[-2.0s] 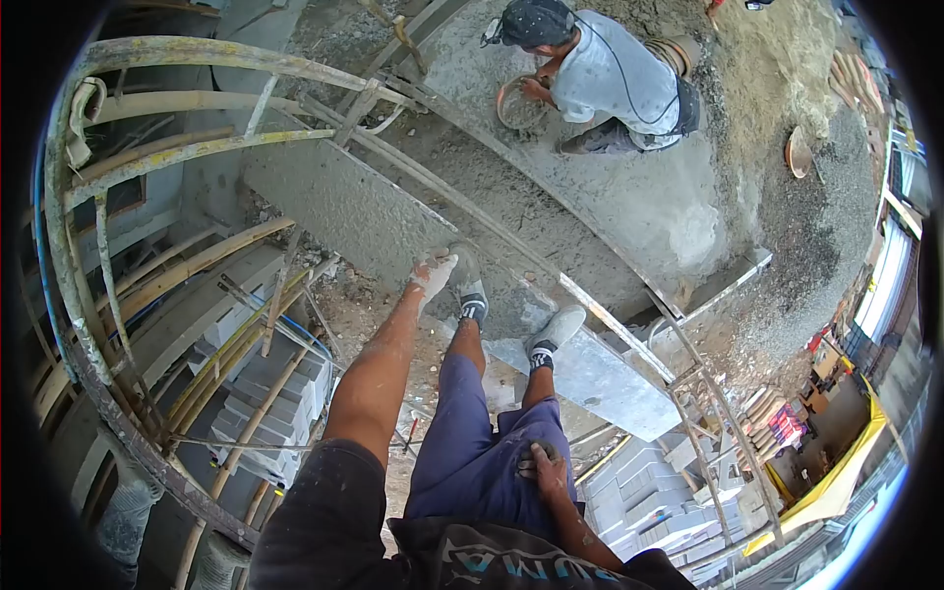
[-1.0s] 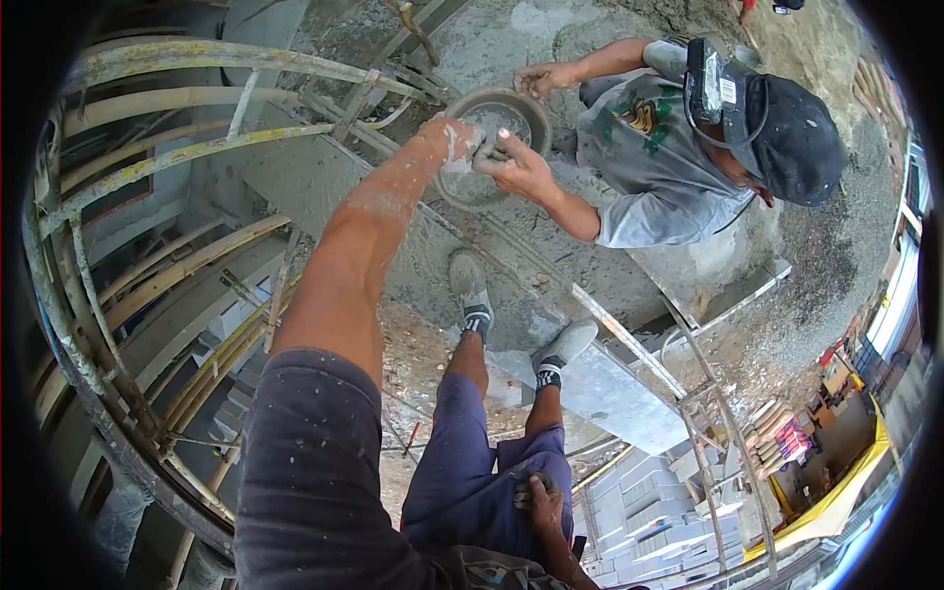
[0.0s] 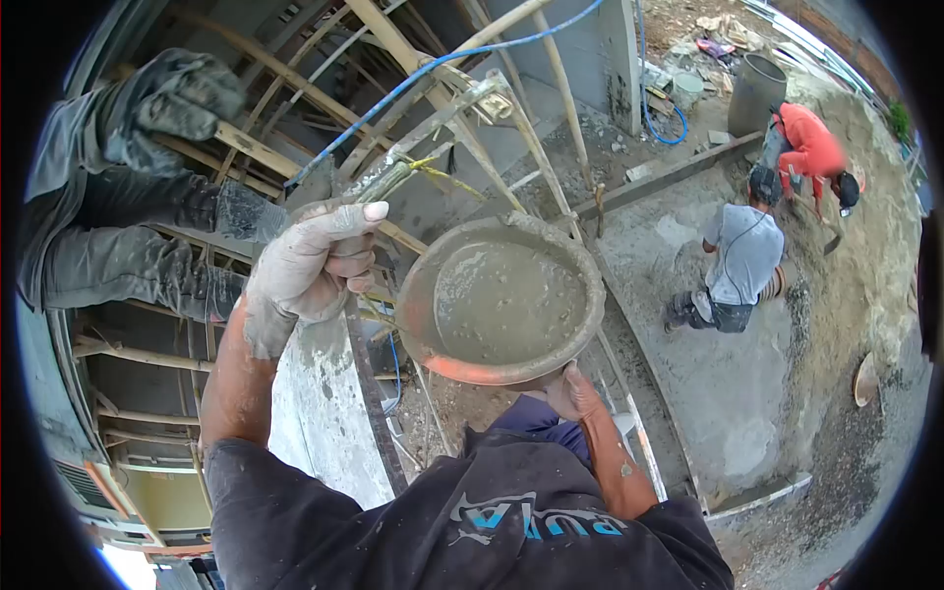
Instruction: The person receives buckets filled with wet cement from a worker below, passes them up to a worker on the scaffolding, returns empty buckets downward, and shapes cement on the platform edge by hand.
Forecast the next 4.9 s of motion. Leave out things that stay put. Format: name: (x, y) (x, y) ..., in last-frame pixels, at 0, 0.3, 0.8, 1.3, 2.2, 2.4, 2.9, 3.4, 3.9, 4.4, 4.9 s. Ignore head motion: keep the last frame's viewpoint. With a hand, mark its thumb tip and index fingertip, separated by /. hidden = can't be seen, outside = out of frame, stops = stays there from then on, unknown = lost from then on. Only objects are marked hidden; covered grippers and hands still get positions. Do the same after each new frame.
cement-coated orange bucket: (500, 302) (231, 346) hidden hidden hidden hidden hidden hidden hidden hidden hidden
left hand: (375, 208)/(356, 225) (75, 195)/(66, 201) unknown
right hand: (577, 367)/(536, 347) (441, 323)/(395, 298) (589, 314)/(578, 307) (681, 505)/(676, 509) (668, 379)/(661, 384) (657, 418)/(654, 425) (633, 396)/(633, 403) (590, 373)/(590, 381) (603, 397)/(599, 407) (591, 393)/(585, 401) (585, 413)/(581, 420)

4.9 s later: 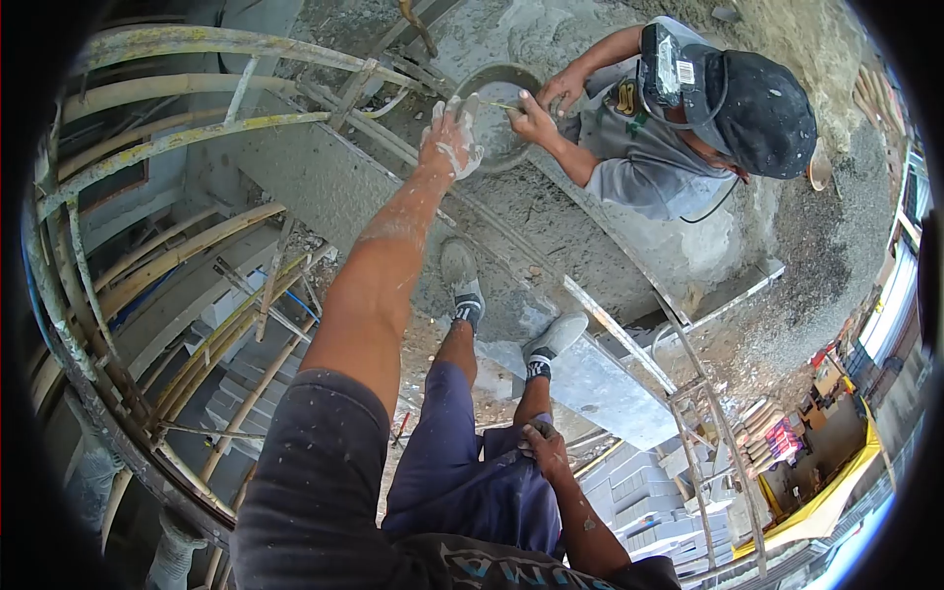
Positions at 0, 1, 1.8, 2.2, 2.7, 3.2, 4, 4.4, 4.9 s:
cement-coated orange bucket: (496, 118) outside hidden hidden hidden hidden hidden hidden hidden
cement-coated orange bucket: hidden hidden hidden hidden hidden (646, 164) (646, 164) (646, 164) (571, 233)
left hand: (476, 138)/(466, 102) outside unknown
right hand: (527, 427)/(525, 428) (553, 523)/(542, 487) unknown

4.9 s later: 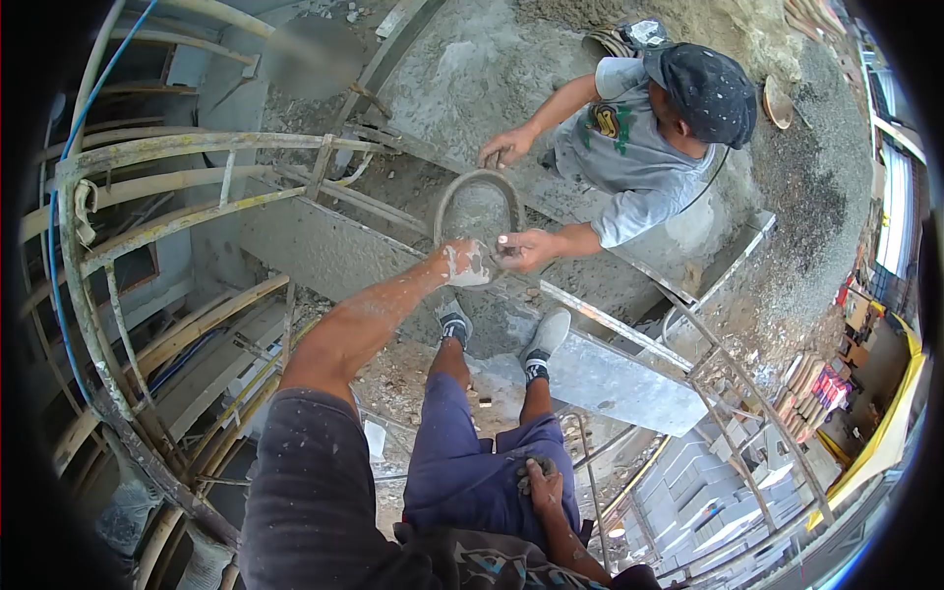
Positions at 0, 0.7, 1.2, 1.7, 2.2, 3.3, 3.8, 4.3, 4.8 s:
right hand: (532, 461)/(527, 467) outside/(397, 549) unknown

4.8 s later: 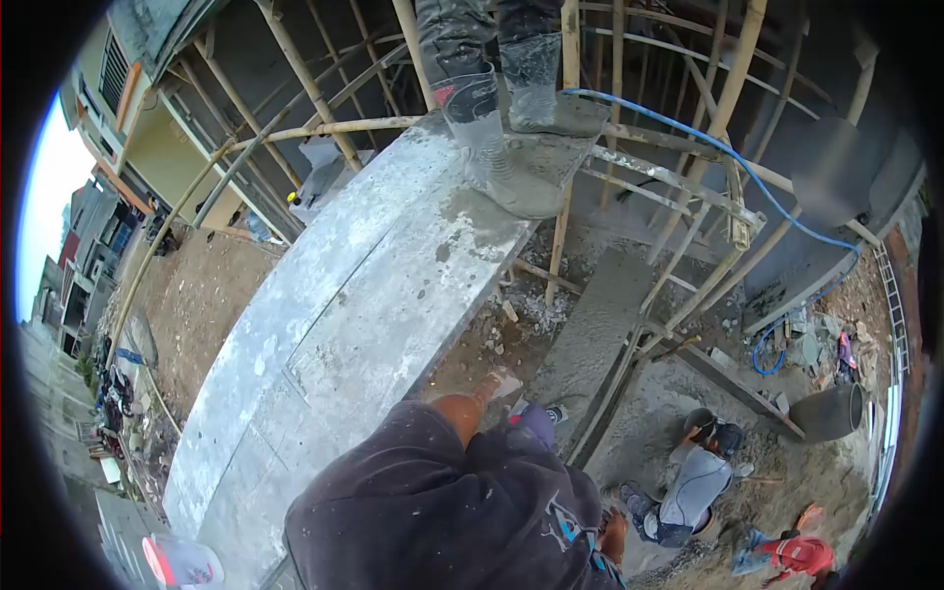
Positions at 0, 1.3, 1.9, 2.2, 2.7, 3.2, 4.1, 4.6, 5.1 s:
cement-coated orange bucket: (699, 425) (699, 425) (699, 425) (699, 425) (646, 444) (689, 454) hidden hidden hidden
left hand: (521, 384)/(512, 391) (622, 403)/(619, 398) (655, 441)/(663, 429) (658, 446)/(668, 435) (622, 446)/(624, 441) (688, 436)/(680, 424) unknown
right hand: (614, 508)/(613, 507) (579, 483)/(571, 486) (645, 460)/(638, 469) (645, 462)/(637, 466) (559, 492)/(552, 494) (589, 486)/(581, 483) (674, 423)/(667, 402) (605, 515)/(591, 518) (529, 570)/(522, 568)

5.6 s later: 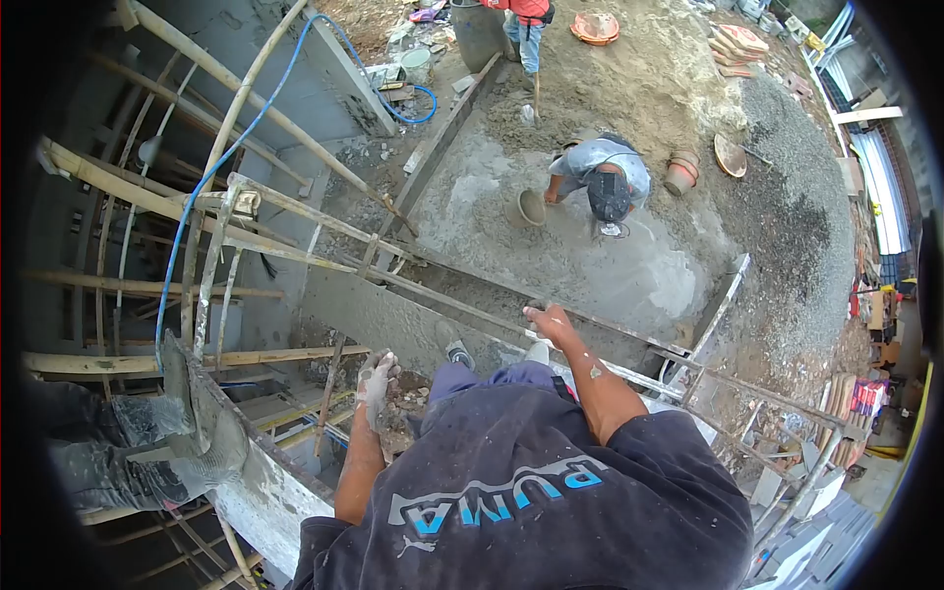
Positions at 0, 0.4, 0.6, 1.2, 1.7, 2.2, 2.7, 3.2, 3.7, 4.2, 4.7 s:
cement-coated orange bucket: (533, 206) (533, 206) (533, 206) (533, 206) (533, 206) (533, 206) (462, 214) (466, 244) (299, 283) (80, 393) hidden
left hand: (389, 356)/(389, 352) (404, 413)/(404, 414) (403, 390)/(403, 391) (409, 356)/(410, 367) (398, 368)/(399, 373) (417, 347)/(418, 351) (511, 245)/(504, 245) (483, 289)/(484, 293) (293, 330)/(282, 351) unknown
right hand: (528, 310)/(532, 316) (599, 389)/(599, 402) (607, 400)/(607, 410) (593, 381)/(591, 392) (575, 382)/(575, 388) (513, 354)/(519, 361) (502, 405)/(503, 410) (513, 408)/(513, 411) (452, 343)/(437, 349) (163, 350)/(161, 348) (415, 299)/(425, 293)

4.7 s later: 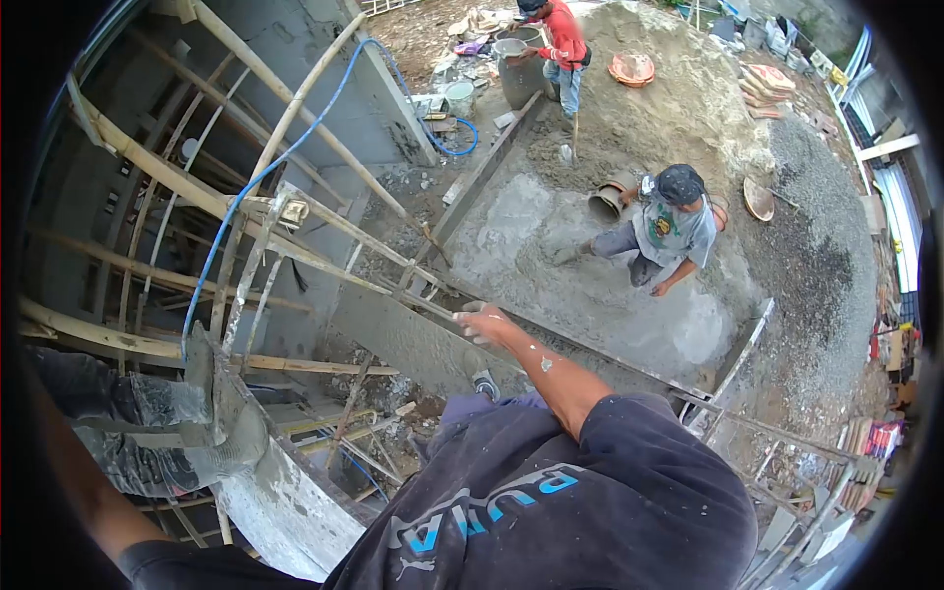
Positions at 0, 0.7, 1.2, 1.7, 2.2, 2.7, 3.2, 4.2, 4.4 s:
right hand: (456, 319)/(464, 316) (635, 426)/(634, 428) (569, 342)/(578, 356) (583, 416)/(583, 421) (566, 377)/(568, 380) (589, 414)/(589, 419) (594, 387)/(596, 395) (567, 385)/(570, 389) (543, 381)/(550, 383)

